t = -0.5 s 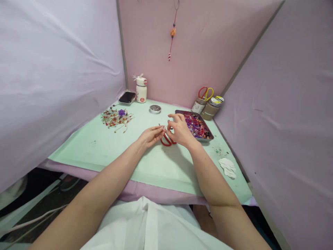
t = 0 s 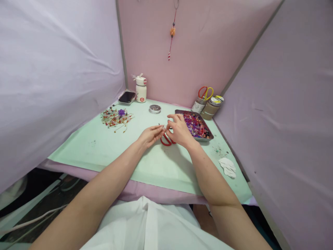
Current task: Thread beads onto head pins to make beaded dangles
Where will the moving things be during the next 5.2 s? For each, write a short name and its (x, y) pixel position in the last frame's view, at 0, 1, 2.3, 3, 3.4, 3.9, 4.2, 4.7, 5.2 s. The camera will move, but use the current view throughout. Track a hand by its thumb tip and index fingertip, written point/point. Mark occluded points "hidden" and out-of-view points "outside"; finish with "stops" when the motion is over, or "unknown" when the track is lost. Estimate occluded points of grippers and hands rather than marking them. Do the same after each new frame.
small pale bead: (164, 128) hidden hidden hidden (157, 136) hidden hidden hidden (163, 128)
left hand: (163, 129)/(163, 126) (164, 127)/(165, 126) (157, 125)/(156, 126) (158, 125)/(156, 126) (154, 124)/(154, 125) (161, 128)/(158, 127) (161, 129)/(162, 128) (163, 131)/(163, 133) (163, 128)/(163, 131)
right hand: (168, 129)/(167, 131) (166, 127)/(165, 129) (161, 129)/(163, 129) (160, 129)/(162, 133) (168, 128)/(168, 132) (167, 121)/(168, 124) (168, 121)/(171, 124) (166, 122)/(167, 126) (168, 120)/(172, 124)

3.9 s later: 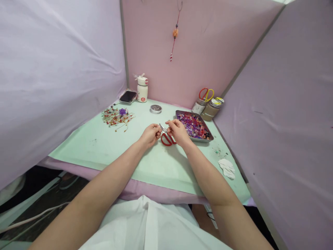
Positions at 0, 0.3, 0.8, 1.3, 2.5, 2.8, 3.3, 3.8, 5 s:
left hand: (162, 128)/(159, 127) (162, 129)/(162, 128) (163, 131)/(164, 133) (164, 128)/(163, 131) (166, 125)/(160, 129) (164, 123)/(160, 126) (165, 126)/(162, 128) (164, 126)/(162, 128) (162, 123)/(158, 126)
right hand: (168, 121)/(169, 124) (169, 121)/(172, 125) (167, 122)/(167, 126) (169, 120)/(173, 124) (172, 118)/(175, 123) (174, 116)/(174, 120) (168, 121)/(170, 122) (167, 122)/(168, 123) (165, 127)/(165, 128)

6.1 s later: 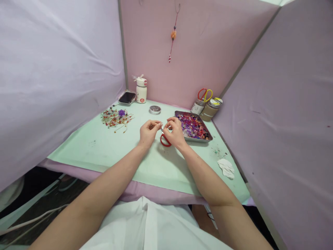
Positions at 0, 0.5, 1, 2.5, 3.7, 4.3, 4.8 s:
left hand: (162, 124)/(159, 127) (161, 124)/(159, 128) (161, 124)/(159, 127) (163, 125)/(161, 128) (165, 126)/(161, 128) (170, 130)/(164, 132) (166, 129)/(163, 131)
right hand: (165, 128)/(165, 129) (165, 128)/(164, 130) (164, 129)/(165, 130) (165, 126)/(165, 128) (165, 126)/(165, 125) (170, 123)/(169, 124) (166, 123)/(165, 126)

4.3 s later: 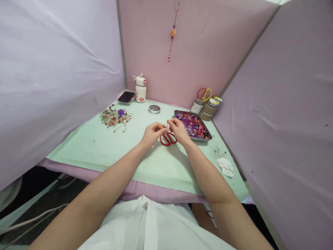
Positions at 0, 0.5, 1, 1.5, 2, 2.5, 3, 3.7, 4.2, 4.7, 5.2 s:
thin beaded head pin: (168, 126) (166, 126) (165, 126) (162, 126) stops
left hand: (170, 129)/(164, 131) (165, 128)/(163, 130) (164, 127)/(162, 130) (163, 124)/(161, 126) (159, 122)/(157, 123) (160, 123)/(157, 122) (159, 126)/(160, 125) stops
right hand: (169, 122)/(169, 123) (166, 122)/(165, 125) (165, 125)/(167, 126) stops

